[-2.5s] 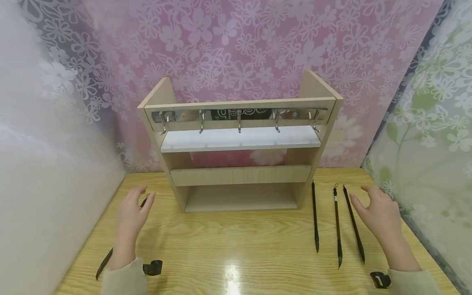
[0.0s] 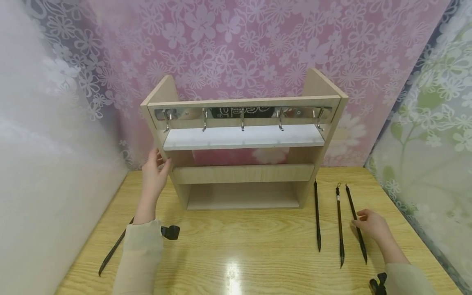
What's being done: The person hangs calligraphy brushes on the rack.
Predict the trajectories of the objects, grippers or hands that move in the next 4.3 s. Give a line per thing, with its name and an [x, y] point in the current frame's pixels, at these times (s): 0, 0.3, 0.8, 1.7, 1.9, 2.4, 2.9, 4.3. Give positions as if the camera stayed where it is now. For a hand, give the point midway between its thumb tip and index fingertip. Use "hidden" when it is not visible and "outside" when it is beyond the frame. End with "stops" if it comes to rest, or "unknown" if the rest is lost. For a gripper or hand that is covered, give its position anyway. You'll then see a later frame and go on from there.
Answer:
black calligraphy brush: [356, 223] [356, 222] [355, 223] [357, 223] [357, 220] [355, 213] [348, 205] [334, 189]
right hand: [359, 216] [359, 217] [359, 218] [361, 220] [361, 218] [360, 214] [351, 209] [337, 199]

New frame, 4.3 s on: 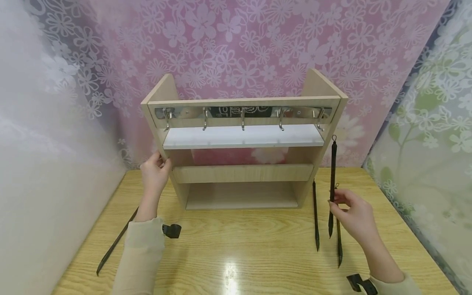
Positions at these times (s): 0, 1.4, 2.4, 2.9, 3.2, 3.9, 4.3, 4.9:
black calligraphy brush: [333, 188] [320, 181] [313, 176] [307, 169] stops
right hand: [335, 199] [322, 189] [315, 183] [309, 180] [309, 179] [311, 182] [322, 189] [334, 199]

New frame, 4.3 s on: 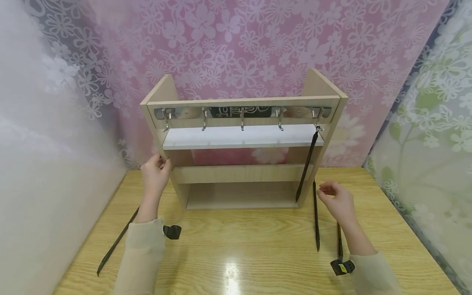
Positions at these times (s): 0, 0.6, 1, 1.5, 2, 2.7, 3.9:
right hand: [323, 189] [334, 199] [340, 203] [340, 211] [339, 215] [340, 217] [344, 213]

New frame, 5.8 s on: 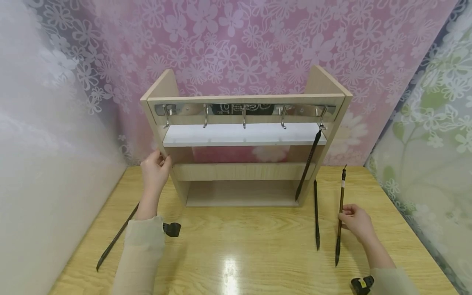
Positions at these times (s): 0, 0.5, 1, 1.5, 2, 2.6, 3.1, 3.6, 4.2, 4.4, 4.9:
brown calligraphy brush with white label: [341, 216] [334, 208] [326, 199] [312, 190] [297, 186] [284, 185] [281, 184] [279, 182] [277, 183] [277, 182] [276, 177]
right hand: [344, 210] [338, 206] [329, 201] [314, 193] [300, 189] [287, 189] [284, 187] [283, 184] [281, 184] stops

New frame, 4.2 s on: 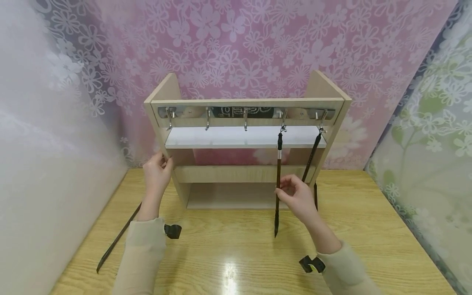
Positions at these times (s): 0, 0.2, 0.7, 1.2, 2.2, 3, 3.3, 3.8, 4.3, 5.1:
brown calligraphy brush with white label: [278, 185] [278, 185] [277, 179] [277, 175] [277, 173] stops
right hand: [282, 187] [282, 186] [281, 183] [280, 179] [280, 177] [287, 183] [293, 186] [302, 191] [311, 196] [321, 203]

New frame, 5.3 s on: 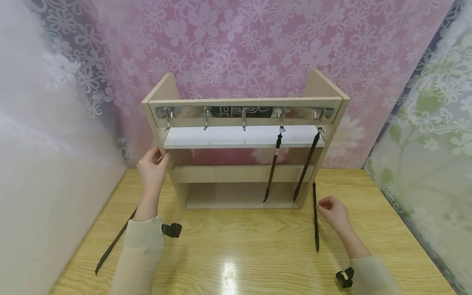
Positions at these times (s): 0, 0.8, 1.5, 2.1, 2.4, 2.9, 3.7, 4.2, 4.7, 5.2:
black calligraphy brush: [316, 216] [315, 216] [311, 217] [313, 217] [315, 217] [316, 217] [319, 215] [322, 210] [325, 206] [328, 198]
right hand: [323, 204] [321, 210] [318, 209] [318, 209] [320, 209] [320, 208] [324, 207] [327, 204] [329, 201] [332, 196]

